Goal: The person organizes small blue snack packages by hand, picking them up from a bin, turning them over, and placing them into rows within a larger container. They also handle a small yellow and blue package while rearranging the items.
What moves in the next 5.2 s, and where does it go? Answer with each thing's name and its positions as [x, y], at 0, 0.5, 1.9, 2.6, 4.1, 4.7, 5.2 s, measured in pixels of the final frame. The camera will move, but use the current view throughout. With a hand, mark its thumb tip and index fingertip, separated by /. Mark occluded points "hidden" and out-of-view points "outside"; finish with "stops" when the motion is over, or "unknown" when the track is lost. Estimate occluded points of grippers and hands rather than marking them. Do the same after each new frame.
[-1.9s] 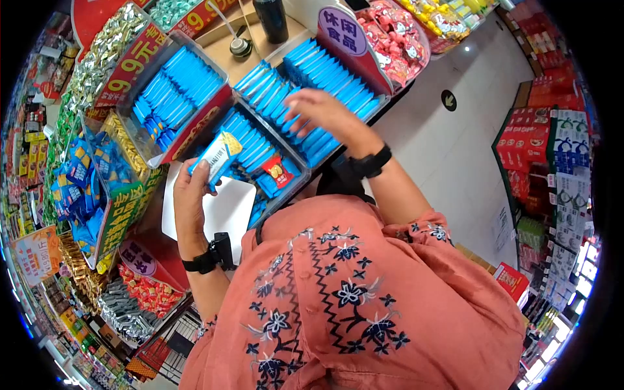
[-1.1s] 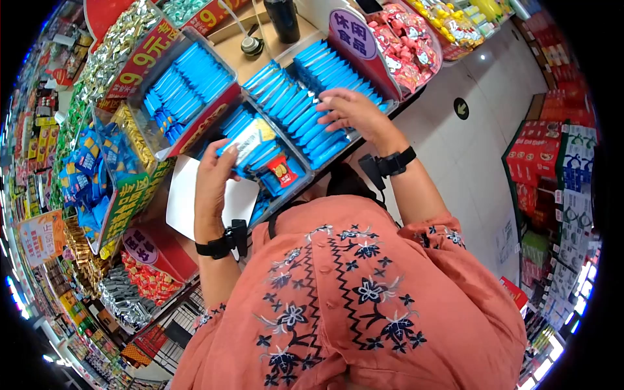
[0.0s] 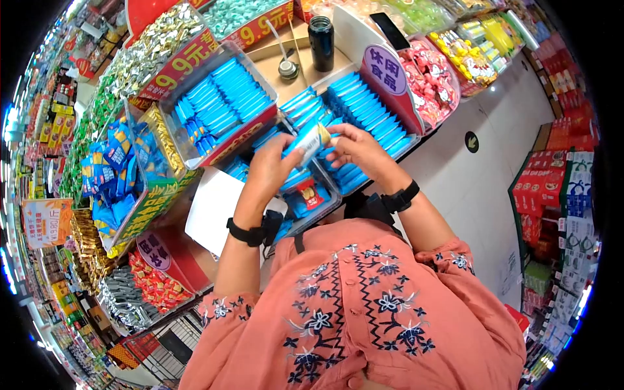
blue and white cracker packet: [309, 144] [339, 74] [138, 156] [236, 151] [304, 129] [316, 117] [342, 70]
left hand: [300, 152]/[296, 145] [336, 78]/[331, 73] [130, 181]/[126, 174] [216, 173]/[219, 166] [223, 137]/[222, 133] [307, 121]/[306, 120] [341, 75]/[335, 69]
right hand: [334, 139]/[327, 135] [372, 122]/[366, 121] [278, 152]/[273, 152] [233, 162]/[238, 160] [313, 123]/[308, 127] [331, 114]/[326, 110] [381, 106]/[375, 106]

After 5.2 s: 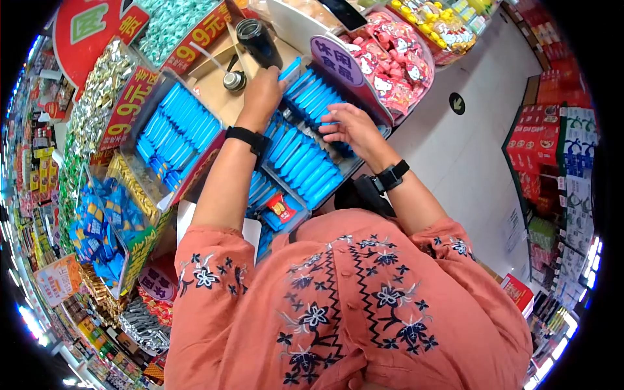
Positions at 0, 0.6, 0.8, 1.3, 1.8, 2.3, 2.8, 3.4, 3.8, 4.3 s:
blue and white cracker packet: hidden hidden hidden hidden hidden hidden hidden [189, 167] [228, 173] [227, 179]
left hand: [285, 80]/[278, 74] [293, 74]/[285, 65] [289, 72]/[278, 62] [151, 154]/[152, 156] [182, 169]/[180, 164] [185, 176]/[186, 167] [184, 173]/[183, 169] [172, 184]/[181, 177] [199, 181]/[209, 171] [194, 178]/[209, 170]
right hand: [335, 110]/[330, 109] [327, 99]/[321, 101] [324, 94]/[319, 96] [321, 119]/[316, 115] [283, 143]/[280, 140] [279, 133]/[276, 134] [301, 115]/[298, 118] [238, 145]/[234, 141] [245, 155]/[242, 151] [245, 164]/[239, 154]

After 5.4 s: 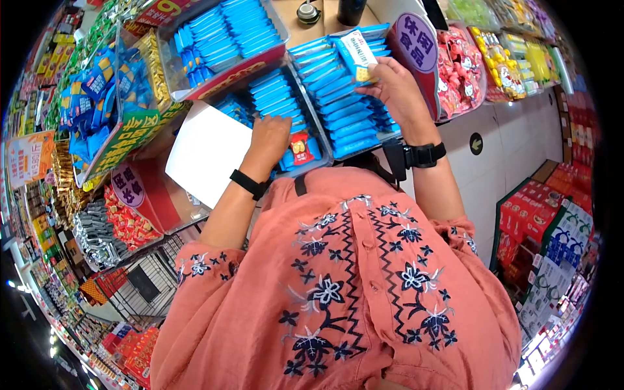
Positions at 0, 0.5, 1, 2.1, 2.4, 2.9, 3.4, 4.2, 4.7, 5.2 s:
blue and white cracker packet: [375, 30] [375, 30] [375, 30] [375, 30] [375, 30] [375, 30] [375, 30] [363, 26] [352, 56] [344, 61]
blue and white cracker packet: [357, 57] [360, 57] [347, 55] [344, 58] [347, 59] [348, 65] [348, 65] [348, 65] hidden hidden
left hand: [288, 133]/[285, 128] [288, 124]/[282, 118] [283, 120]/[277, 114] [280, 119]/[274, 116] [281, 119]/[274, 116] [249, 74]/[247, 73] [244, 44]/[238, 42] [265, 87]/[263, 83] [278, 98]/[273, 94] [281, 100]/[276, 95]
right hand: [371, 65]/[366, 60] [366, 63]/[373, 58] [353, 63]/[359, 58] [351, 74]/[357, 68] [357, 67]/[358, 65] [364, 59]/[361, 63] [370, 49]/[367, 48] [377, 33]/[379, 29] [361, 64]/[362, 63] [355, 65]/[356, 65]

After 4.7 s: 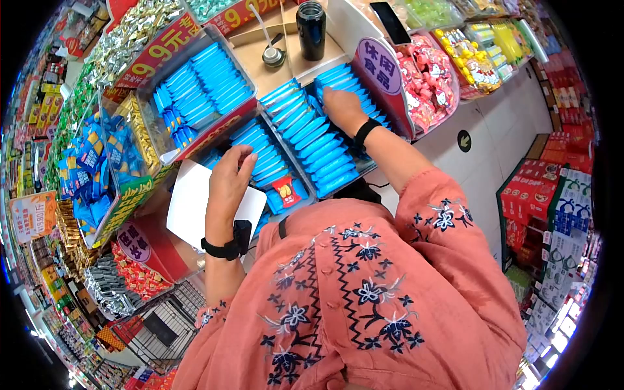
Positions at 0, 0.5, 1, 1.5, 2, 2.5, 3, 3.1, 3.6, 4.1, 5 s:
right hand: [330, 101]/[330, 99] [325, 102]/[325, 101] [325, 102]/[326, 102] [331, 106]/[331, 103] [331, 98]/[330, 98] [328, 110]/[327, 109] [309, 96]/[314, 108] [308, 96]/[313, 107] [309, 92]/[303, 104] [323, 69]/[313, 78] [315, 85]/[303, 96]

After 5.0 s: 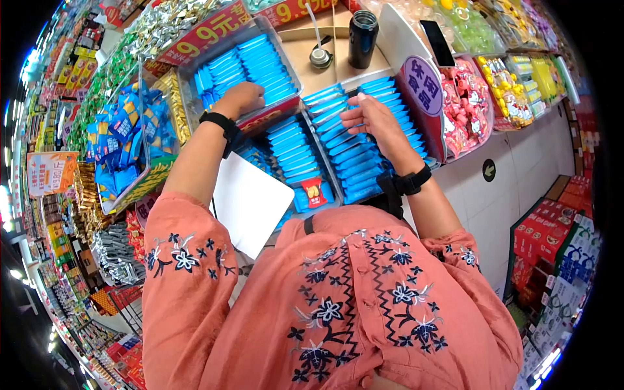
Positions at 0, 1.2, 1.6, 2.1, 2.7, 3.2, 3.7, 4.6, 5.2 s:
blue and white cracker packet: hidden hidden [248, 103] [285, 126] [294, 131] [351, 92] [366, 103] [356, 106] [356, 107]
left hand: [260, 100]/[258, 100] [248, 112]/[247, 107] [235, 90]/[234, 96] [250, 116]/[259, 120] [264, 124]/[277, 132] [293, 101]/[298, 98] [287, 120]/[289, 119] [258, 93]/[259, 94] [265, 102]/[264, 94]
right hand: [363, 95]/[348, 103] [334, 113]/[324, 120] [330, 111]/[321, 118] [310, 110]/[300, 115] [320, 114]/[310, 121] [374, 94]/[369, 88] [372, 111]/[381, 105] [366, 111]/[367, 116] [365, 115]/[363, 115]

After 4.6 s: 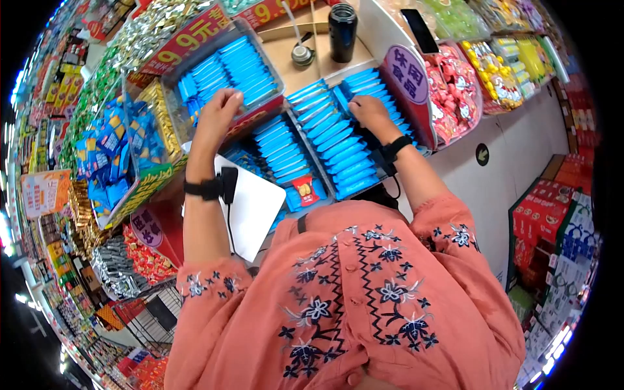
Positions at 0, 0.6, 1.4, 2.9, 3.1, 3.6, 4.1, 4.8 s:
blue and white cracker packet: [341, 100] [341, 101] [345, 101] [383, 97] [387, 102] [386, 96] [374, 92] [366, 100]
left hand: [240, 96]/[242, 96] [250, 104]/[248, 96] [246, 101]/[246, 99] [350, 102]/[360, 98] [352, 109]/[355, 105] [352, 106]/[350, 103] [355, 109]/[349, 100] [355, 104]/[350, 93]
right hand: [351, 104]/[353, 109] [350, 109]/[348, 109] [356, 111]/[354, 112] [389, 97]/[386, 94] [394, 102]/[395, 93] [390, 105]/[388, 97] [376, 102]/[380, 95] [380, 99]/[385, 98]

